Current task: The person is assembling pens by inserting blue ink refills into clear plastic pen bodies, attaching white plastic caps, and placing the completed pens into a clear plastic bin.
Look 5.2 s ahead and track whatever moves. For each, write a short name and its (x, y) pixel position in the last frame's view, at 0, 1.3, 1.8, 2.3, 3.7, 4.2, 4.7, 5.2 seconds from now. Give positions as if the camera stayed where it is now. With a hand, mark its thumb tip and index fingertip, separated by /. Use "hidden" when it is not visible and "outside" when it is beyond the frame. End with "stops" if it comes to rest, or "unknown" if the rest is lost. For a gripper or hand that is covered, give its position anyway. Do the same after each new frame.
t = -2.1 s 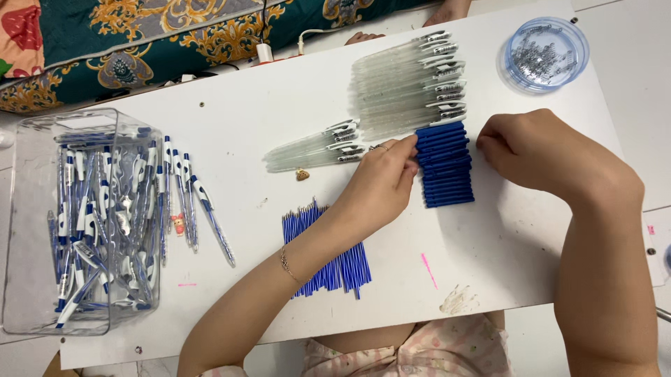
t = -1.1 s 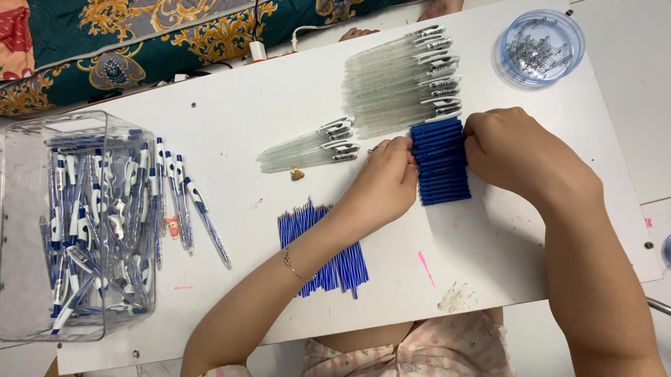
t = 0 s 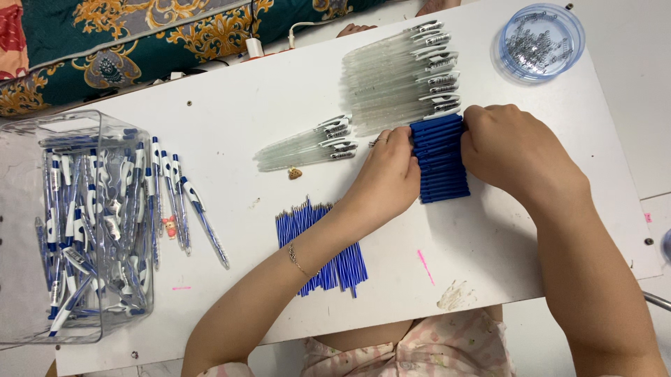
left hand: (408, 158)/(413, 145) (405, 160)/(414, 157) (405, 162)/(415, 156) (405, 161)/(412, 165) (411, 182)/(412, 170) (408, 177)/(411, 165) (405, 191)/(411, 179) (414, 190)/(418, 173)
right hand: (483, 135)/(491, 147) (483, 141)/(497, 157) (484, 141)/(495, 160) (485, 143)/(498, 162) (492, 159)/(507, 171) (492, 165)/(513, 181) stops

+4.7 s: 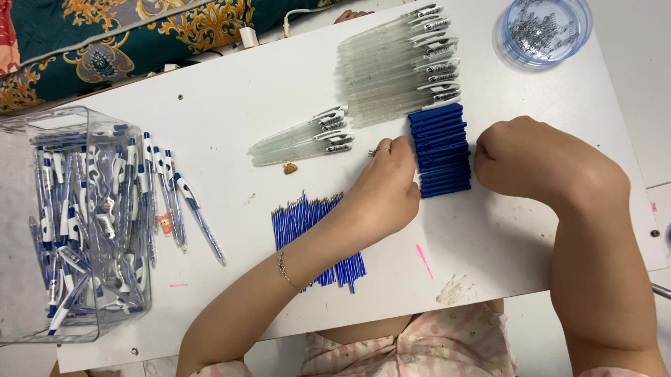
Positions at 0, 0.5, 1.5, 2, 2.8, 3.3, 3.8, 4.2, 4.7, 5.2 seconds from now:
clear pen barrel with white clip: (199, 218) (199, 218) (199, 218) (199, 218) (174, 216) (314, 188) (301, 201) (311, 200) (282, 178) (282, 179)
dark blue pen plunger: hidden hidden hidden hidden hidden (378, 161) (356, 183) (369, 172) (453, 84) (432, 138)
left hand: (403, 184)/(409, 172) (412, 184)/(416, 166) (408, 187)/(415, 174) (138, 139)/(134, 106) (180, 208)/(175, 194) (348, 168)/(342, 162) (333, 195)/(341, 177) (321, 198)/(355, 174) (283, 184)/(324, 156) (290, 189)/(325, 158)
right hand: (501, 161)/(518, 172) (496, 159)/(515, 175) (492, 167)/(514, 181) (508, 126)/(515, 142) (505, 118)/(501, 125) (373, 168)/(373, 148) (360, 173)/(360, 185) (378, 162)/(368, 165) (489, 85)/(485, 82) (467, 144)/(460, 142)

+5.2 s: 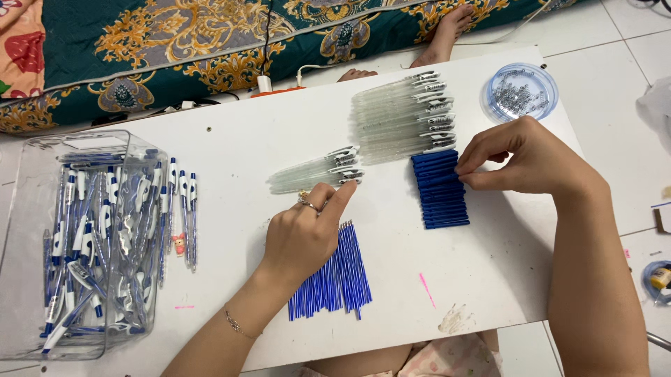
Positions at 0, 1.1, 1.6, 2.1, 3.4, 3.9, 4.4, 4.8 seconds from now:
clear pen barrel with white clip: (310, 201) (293, 208) (276, 199) (290, 205) (282, 206) (282, 189) (283, 140) (298, 148)
blue ink refill: hidden (316, 207) (406, 177) (401, 198) (382, 210) hidden hidden hidden
left hand: (315, 211)/(350, 184) (358, 208)/(364, 204) (336, 182)/(341, 183) (338, 195)/(347, 205) (349, 201)/(343, 214) (303, 180)/(303, 164) (307, 131)/(313, 127) (328, 141)/(330, 138)
right hand: (468, 180)/(462, 178) (396, 215)/(388, 186) (419, 175)/(420, 181) (399, 199)/(407, 197) (367, 212)/(363, 210) (529, 85)/(531, 83) (584, 73)/(589, 60) (598, 70)/(588, 80)

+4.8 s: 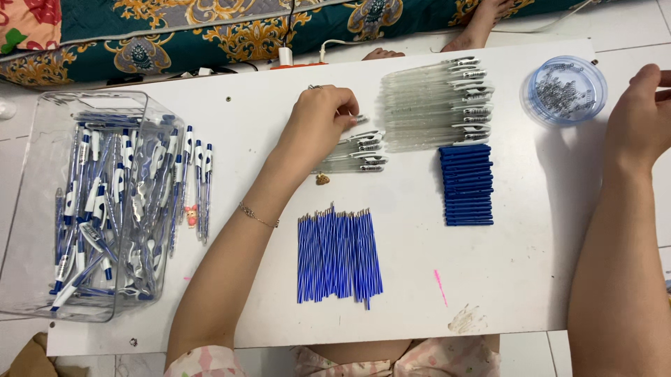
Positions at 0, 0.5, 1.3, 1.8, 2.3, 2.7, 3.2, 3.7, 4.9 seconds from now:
clear pen barrel with white clip: (320, 126) (330, 132) (336, 130) stops
clear pen barrel with white clip: (199, 188) (199, 188) (197, 184) (259, 161) (384, 185) (345, 168) (341, 167) stops
dark blue pen plunger: hidden hidden hidden (278, 119) (428, 178) (506, 123) (469, 167) (467, 183) hidden
blue ink refill: hidden hidden hidden hidden hidden (387, 156) (339, 169) stops
left hand: (352, 121)/(354, 118) (356, 124)/(364, 127) (238, 191)/(210, 185) (258, 189)/(255, 162) (380, 188)/(389, 184) (339, 175)/(346, 167) (325, 164)/(338, 163) (327, 166)/(340, 165) (350, 166)/(351, 176)
right hand: (653, 70)/(639, 80) (641, 69)/(655, 56) (620, 58)/(607, 94) (476, 130)/(468, 123) (436, 170)/(433, 173) (547, 110)/(546, 114) (500, 173)/(496, 169) (495, 192)/(492, 188) (427, 189)/(426, 164)

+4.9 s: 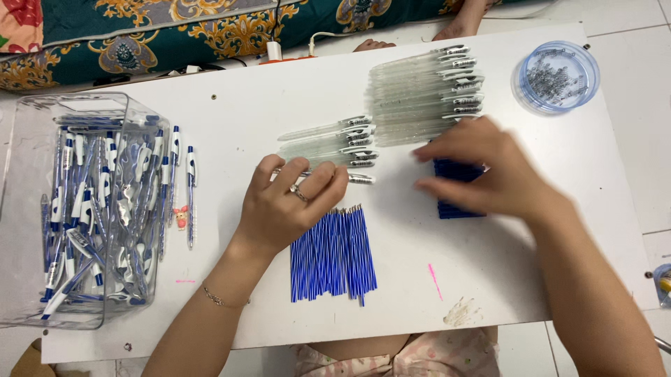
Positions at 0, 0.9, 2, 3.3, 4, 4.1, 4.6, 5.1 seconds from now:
clear pen barrel with white clip: (323, 174) (280, 166) (274, 162) (300, 92) (319, 110) (320, 114) (328, 121) (326, 119)
clear pen barrel with white clip: (191, 197) (191, 197) (191, 197) (191, 197) (191, 197) (191, 197) (191, 197) (198, 185)
blue ink refill: (325, 174) (399, 164) (329, 263) hidden hidden hidden hidden hidden
left hand: (339, 165)/(340, 175) (306, 171)/(301, 153) (307, 153)/(321, 156) (306, 96)/(309, 91) (326, 98)/(336, 92) (330, 103)/(341, 102) (327, 106)/(349, 111) (216, 143)/(243, 125)
right hand: (419, 186)/(417, 160) (424, 168)/(419, 164) (344, 281)/(333, 282) (559, 78)/(547, 55) (545, 75)/(548, 54) (545, 78)/(546, 57) (544, 77)/(544, 59) (540, 74)/(541, 53)

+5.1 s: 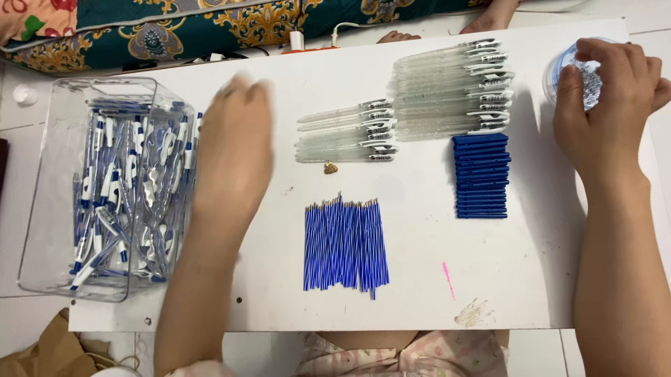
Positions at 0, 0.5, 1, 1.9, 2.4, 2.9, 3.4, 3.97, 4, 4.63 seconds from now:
clear pen barrel with white clip: (217, 170) (222, 158) (377, 177) (344, 166) (344, 171) (345, 171) (345, 172) (348, 187) (347, 188) (341, 178)
dark blue pen plunger: hidden (237, 113) (434, 165) (481, 143) (478, 175) (476, 173) (476, 173) hidden hidden hidden
blue ink refill: hidden hidden hidden hidden hidden hidden hidden (354, 188) (353, 188) (382, 202)
left hand: (234, 131)/(261, 114) (216, 171)/(216, 160) (372, 180)/(377, 173) (321, 164)/(345, 161) (328, 165)/(350, 165) (334, 167)/(350, 166) (336, 166)/(351, 166) (371, 187)/(376, 192) (370, 188)/(375, 193) (361, 182)/(368, 190)
right hand: (573, 72)/(576, 49) (524, 89)/(519, 75) (431, 167)/(428, 167) (507, 148)/(510, 149) (508, 185)/(508, 185) (510, 180)/(506, 175) (509, 176)/(505, 173) (398, 209)/(393, 192) (396, 206)/(391, 195) (389, 210)/(378, 204)

